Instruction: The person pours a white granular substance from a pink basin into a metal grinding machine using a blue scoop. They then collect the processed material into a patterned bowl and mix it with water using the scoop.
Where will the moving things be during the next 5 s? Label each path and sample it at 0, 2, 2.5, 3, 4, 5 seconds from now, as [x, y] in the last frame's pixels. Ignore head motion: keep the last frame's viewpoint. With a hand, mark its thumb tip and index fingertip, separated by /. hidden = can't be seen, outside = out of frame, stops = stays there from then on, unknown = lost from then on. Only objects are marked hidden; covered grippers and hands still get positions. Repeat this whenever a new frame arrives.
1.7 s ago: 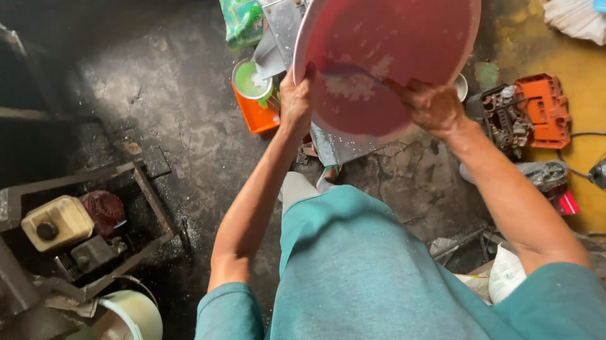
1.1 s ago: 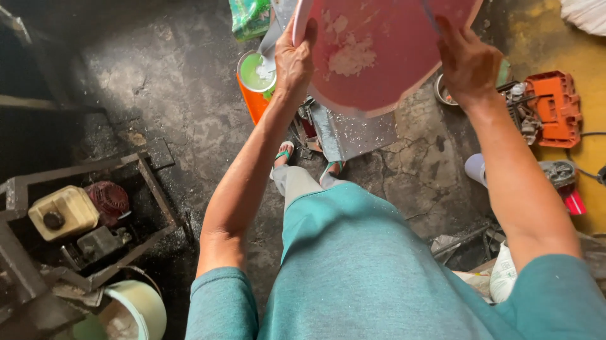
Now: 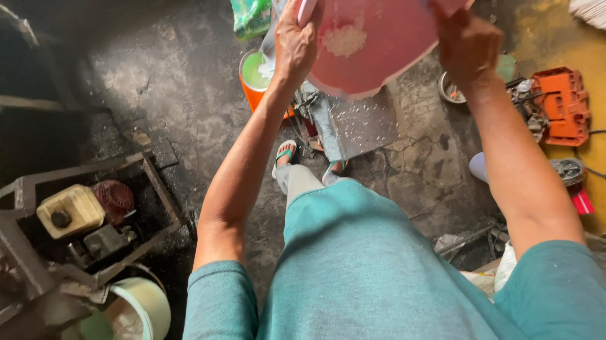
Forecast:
pink plastic basin: [381, 21] hidden hidden outside [184, 168] [163, 138]
blue plastic scoop: [425, 4] [406, 2] [410, 6] [434, 14] [372, 31] [369, 24]
right hand: [438, 18]/[424, 4] [433, 26]/[424, 8] [435, 33]/[429, 20] [451, 54]/[450, 36] [381, 55]/[386, 62] [375, 58]/[370, 66]

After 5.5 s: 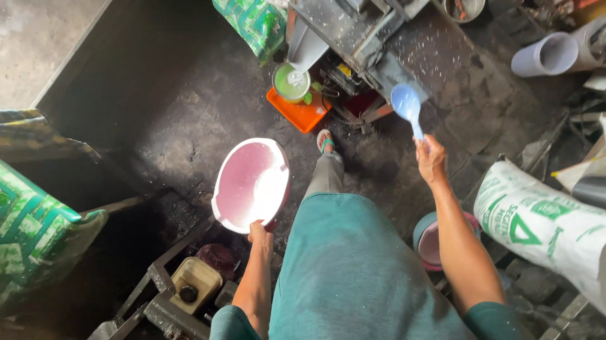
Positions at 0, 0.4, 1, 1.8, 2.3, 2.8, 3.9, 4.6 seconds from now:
pink plastic basin: [251, 185] [234, 209] [174, 192] [120, 180] [64, 104] outside outside outside
blue plastic scoop: [410, 110] [399, 274] [328, 172] [232, 77] [163, 8] [210, 67] [177, 27] [163, 32]
left hand: [265, 216]/[259, 225] [249, 241]/[245, 246] [188, 223]/[189, 229] [134, 204]/[140, 207] unknown
right hand: [420, 139]/[415, 139] [402, 276]/[405, 276] [336, 193]/[337, 197] [253, 177]/[259, 182] [170, 15]/[180, 17] [205, 71]/[212, 79] [166, 41]/[179, 48] [151, 46]/[166, 52]

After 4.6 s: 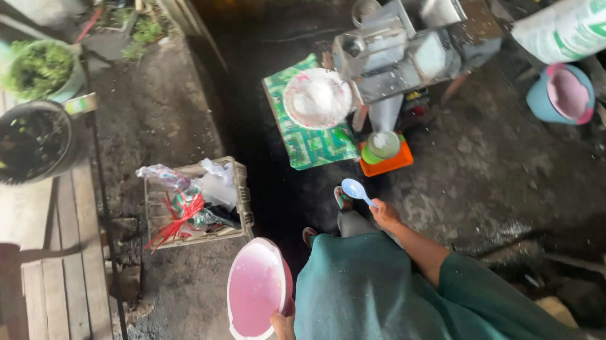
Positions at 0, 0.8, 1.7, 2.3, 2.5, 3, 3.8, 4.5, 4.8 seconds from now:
pink plastic basin: [259, 289] [260, 276] [256, 199] [226, 139] [219, 140] [218, 139] [218, 145] stops
blue plastic scoop: [359, 193] [372, 196] [369, 139] [364, 153] [365, 154] [363, 158] [351, 148] [347, 154] [339, 157]
left hand: [277, 310]/[282, 301] [278, 299]/[280, 293] [274, 227]/[272, 225] [229, 164]/[238, 168] [219, 162]/[227, 168] [217, 158]/[225, 167] [219, 165]/[225, 173] stops
right hand: [370, 206]/[371, 201] [381, 211]/[381, 209] [376, 151]/[378, 153] [362, 166]/[364, 167] [358, 168]/[360, 175] [356, 171]/[359, 177] [346, 162]/[347, 170] [343, 168]/[344, 175] [337, 171]/[337, 177]

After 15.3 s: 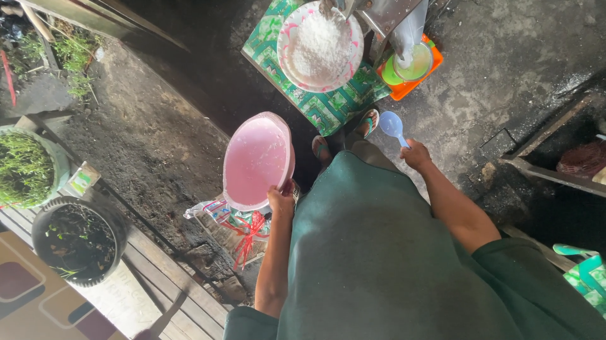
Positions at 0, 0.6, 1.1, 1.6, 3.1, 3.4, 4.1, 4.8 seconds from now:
pink plastic basin: [259, 161] [268, 155] [283, 132] [279, 126] [267, 123] [254, 116] [258, 81] [317, 47]
blue plastic scoop: [395, 128] [396, 103] [361, 53] [342, 31] [340, 62] [341, 61] [347, 80] [378, 134]
white bowl with pink pattern: [320, 47] [320, 47] [320, 47] [320, 47] [320, 47] [322, 45] [328, 56] [363, 103]
left hand: [275, 184]/[275, 187] [284, 182]/[283, 190] [300, 156]/[298, 171] [298, 148]/[292, 160] [283, 149]/[277, 162] [271, 149]/[263, 159] [267, 113]/[263, 114] [302, 86]/[296, 91]
right hand: [402, 149]/[402, 153] [402, 126]/[406, 117] [372, 72]/[370, 61] [347, 45]/[346, 36] [356, 56]/[366, 56] [346, 64]/[351, 64] [354, 85]/[358, 84] [385, 143]/[388, 141]

